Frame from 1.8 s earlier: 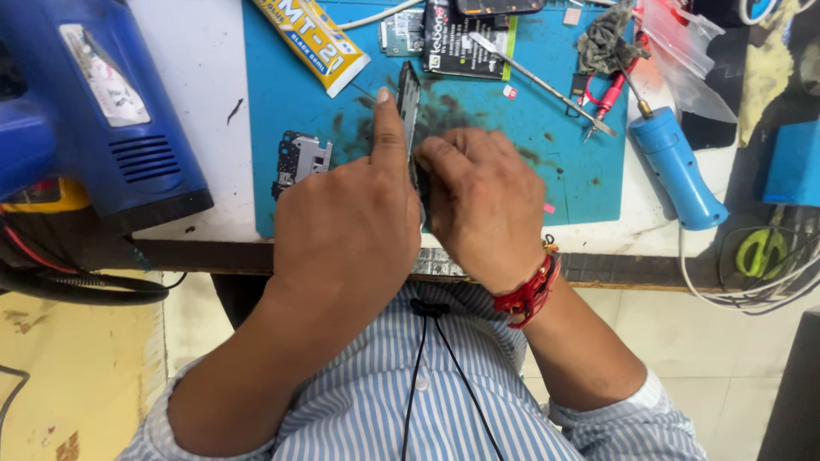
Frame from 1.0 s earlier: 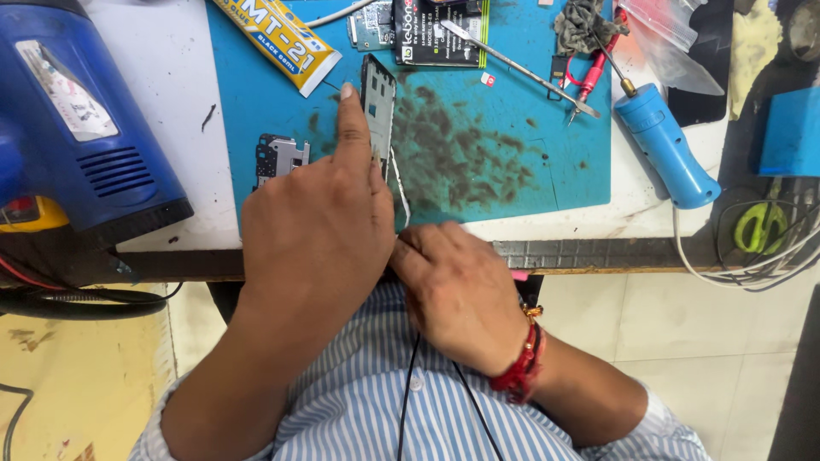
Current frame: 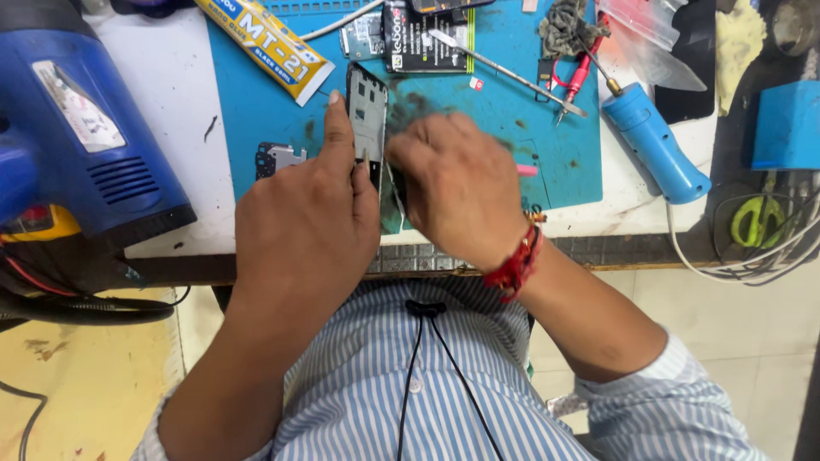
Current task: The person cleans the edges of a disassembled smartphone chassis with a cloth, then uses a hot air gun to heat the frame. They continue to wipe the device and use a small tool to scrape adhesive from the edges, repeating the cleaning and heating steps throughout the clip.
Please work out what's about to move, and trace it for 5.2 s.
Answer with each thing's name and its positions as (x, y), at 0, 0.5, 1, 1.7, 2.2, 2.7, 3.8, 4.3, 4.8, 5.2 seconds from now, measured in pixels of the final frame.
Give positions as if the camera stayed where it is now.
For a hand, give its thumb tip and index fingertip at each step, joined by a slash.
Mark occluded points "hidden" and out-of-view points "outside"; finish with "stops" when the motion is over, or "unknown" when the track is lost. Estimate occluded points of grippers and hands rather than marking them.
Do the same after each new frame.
smartphone chassis frame: (370, 134) (368, 132) (366, 133) (372, 138) (317, 125) (297, 150) (323, 166) (320, 180) (303, 164) (320, 173)
small pink-handled scraper tool: (524, 170) (514, 245) (509, 241) (448, 213) (435, 198) (530, 192) (525, 196) (515, 217) (517, 199) (518, 185)
left hand: (363, 169)/(330, 92) (362, 171)/(328, 94) (365, 175)/(334, 98) (358, 171)/(322, 94) (246, 138)/(323, 77) (194, 200)/(332, 96) (250, 252)/(376, 109) (242, 255)/(355, 111) (217, 245)/(319, 105) (256, 254)/(326, 154)
right hand: (406, 189)/(390, 163) (407, 257)/(385, 223) (399, 270)/(397, 249) (421, 225)/(415, 221) (416, 207)/(417, 202) (413, 178)/(406, 166) (415, 190)/(401, 168) (409, 192)/(399, 178) (398, 166)/(390, 153) (392, 175)/(382, 160)

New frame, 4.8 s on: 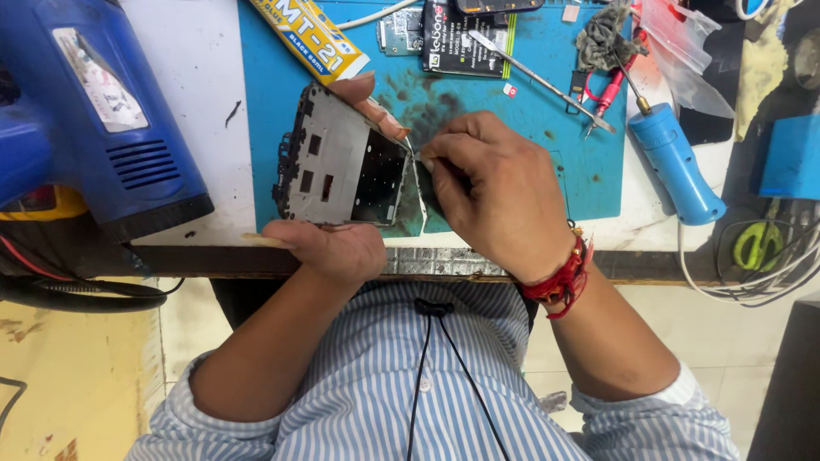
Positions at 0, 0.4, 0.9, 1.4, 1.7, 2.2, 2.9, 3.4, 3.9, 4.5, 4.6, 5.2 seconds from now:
smartphone chassis frame: (346, 160) (349, 167) (357, 162) (353, 162) (349, 159) (345, 171) (356, 167) (350, 167) (335, 148) (350, 162) (346, 164) (340, 158)
small pink-handled scraper tool: (554, 212) (557, 198) (560, 207) (559, 203) (556, 201) (550, 204) (556, 214) (555, 210) (554, 207) (552, 203) (548, 200) (553, 192)
left hand: (258, 242)/(361, 97) (279, 248)/(354, 146) (287, 248)/(352, 156) (296, 251)/(365, 146) (289, 236)/(340, 143) (297, 248)/(347, 166) (297, 255)/(344, 156) (296, 244)/(357, 150) (258, 219)/(334, 120) (284, 223)/(354, 147) (283, 231)/(363, 143) (275, 239)/(353, 129)
right hand: (433, 168)/(427, 153) (426, 177)/(418, 160) (421, 177)/(415, 167) (427, 183)/(419, 169) (422, 184)/(415, 169) (422, 178)/(415, 165) (423, 184)/(418, 170) (426, 191)/(418, 179) (425, 189)/(417, 173) (418, 194)/(416, 179) (415, 198)/(414, 182) (432, 164)/(428, 150)

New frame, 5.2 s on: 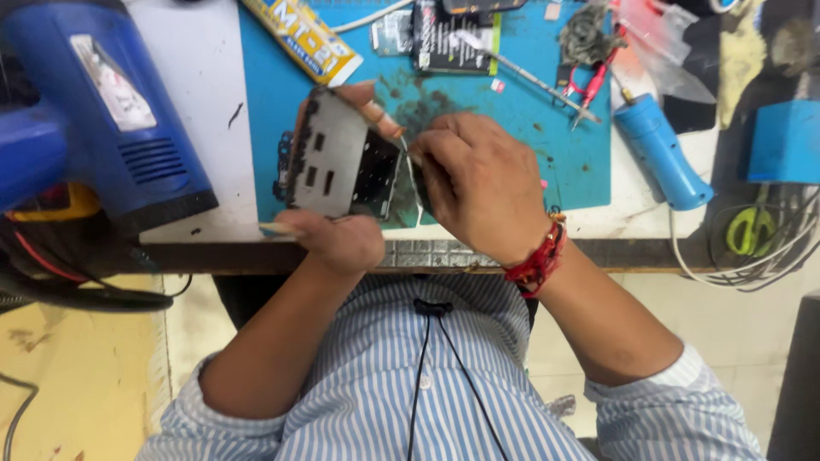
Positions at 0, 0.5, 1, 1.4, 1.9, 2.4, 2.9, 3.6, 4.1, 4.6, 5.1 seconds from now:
smartphone chassis frame: (343, 156) (321, 146) (320, 160) (317, 165) (329, 172) (335, 176) (340, 188) (345, 198) (346, 204) (399, 268) (482, 178)
small pink-handled scraper tool: (543, 184) hidden hidden hidden (540, 226) (512, 218) (511, 227) (510, 239) hidden hidden hidden
left hand: (284, 230)/(355, 130) (176, 153)/(324, 85) (170, 163)/(327, 104) (158, 183)/(318, 116) (238, 257)/(334, 127) (258, 269)/(344, 125) (276, 275)/(347, 127) (289, 297)/(359, 138) (293, 326)/(336, 150) (405, 294)/(386, 265) (492, 328)/(476, 278)
right hand: (429, 162)/(425, 148) (476, 150)/(487, 123) (467, 162)/(475, 172) (427, 239)/(434, 238) (442, 222)/(423, 182) (413, 226)/(391, 195) (413, 219)/(405, 211) (408, 242)/(391, 214) (445, 200)/(435, 195) (466, 230)/(442, 217) (485, 148)/(488, 108)

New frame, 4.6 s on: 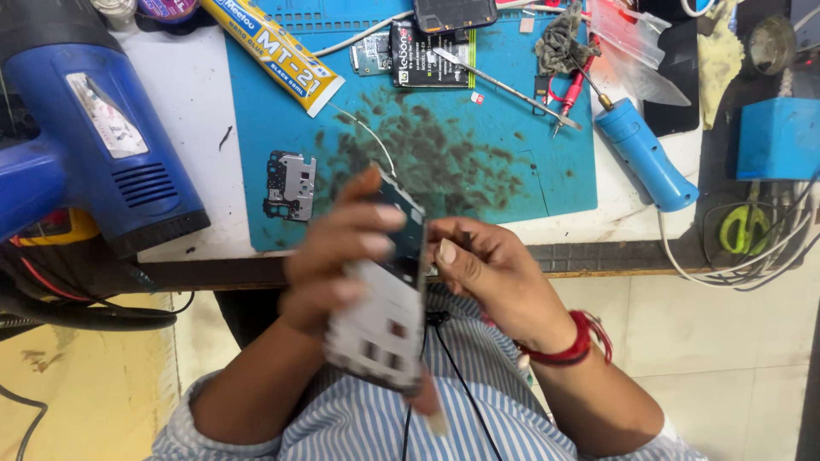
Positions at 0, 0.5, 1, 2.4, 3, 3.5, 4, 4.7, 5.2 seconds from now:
smartphone chassis frame: (381, 282) (463, 188) (458, 182) (425, 190) (424, 195) stops
left hand: (382, 309)/(359, 282) (478, 338)/(457, 290) (399, 254)/(400, 254) (432, 241)/(408, 183) stops
right hand: (448, 241)/(426, 228) (463, 158)/(464, 119) (424, 270)/(407, 223) (440, 163)/(435, 148) (441, 166)/(437, 153) (438, 172)/(432, 158) (437, 175)/(430, 161) (438, 176)/(434, 163) (433, 181)/(430, 167)

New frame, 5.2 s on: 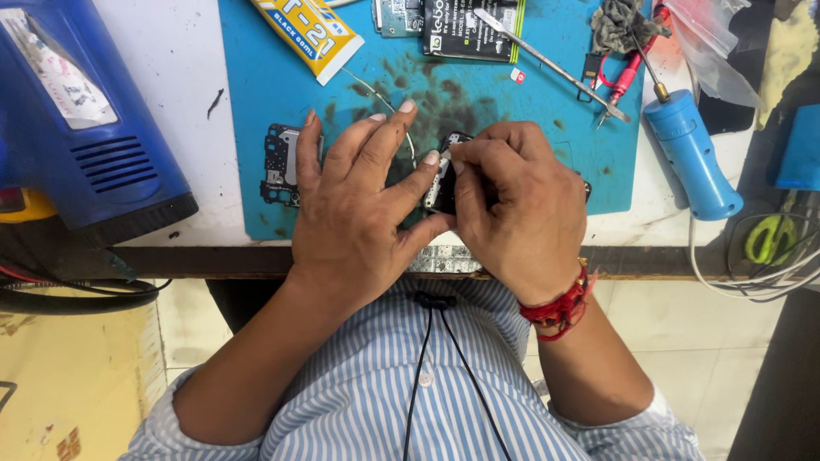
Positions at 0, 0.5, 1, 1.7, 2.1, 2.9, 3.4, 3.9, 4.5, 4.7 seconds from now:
right hand: (461, 164)/(459, 148) (467, 156)/(464, 140) (471, 153)/(466, 135) (470, 158)/(466, 141) (469, 159)/(463, 146) (464, 167)/(457, 152) (460, 172)/(450, 157) (466, 176)/(459, 159) (463, 177)/(460, 167) (465, 172)/(465, 162)

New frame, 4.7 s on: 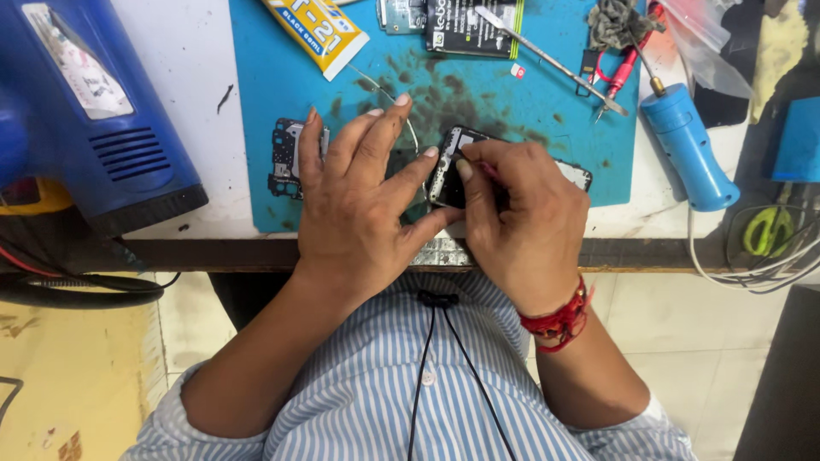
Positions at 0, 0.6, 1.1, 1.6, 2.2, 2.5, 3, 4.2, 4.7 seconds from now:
smartphone chassis frame: (455, 173) (453, 175) (452, 177) (471, 148) (476, 145) (511, 158) (507, 160) (512, 162) (515, 163)
left hand: (450, 221)/(430, 158) (451, 223)/(431, 161) (450, 223)/(431, 161) (446, 220)/(434, 162) (445, 220)/(432, 160) (445, 221)/(432, 161) (447, 222)/(430, 159) (446, 219)/(427, 173) (445, 220)/(427, 176)
right hand: (466, 165)/(466, 154) (461, 163)/(462, 150) (459, 167)/(457, 154) (454, 177)/(452, 164) (452, 177)/(453, 167) (455, 183)/(452, 175) (459, 175)/(457, 165) (457, 185)/(456, 166) (454, 198)/(452, 176)

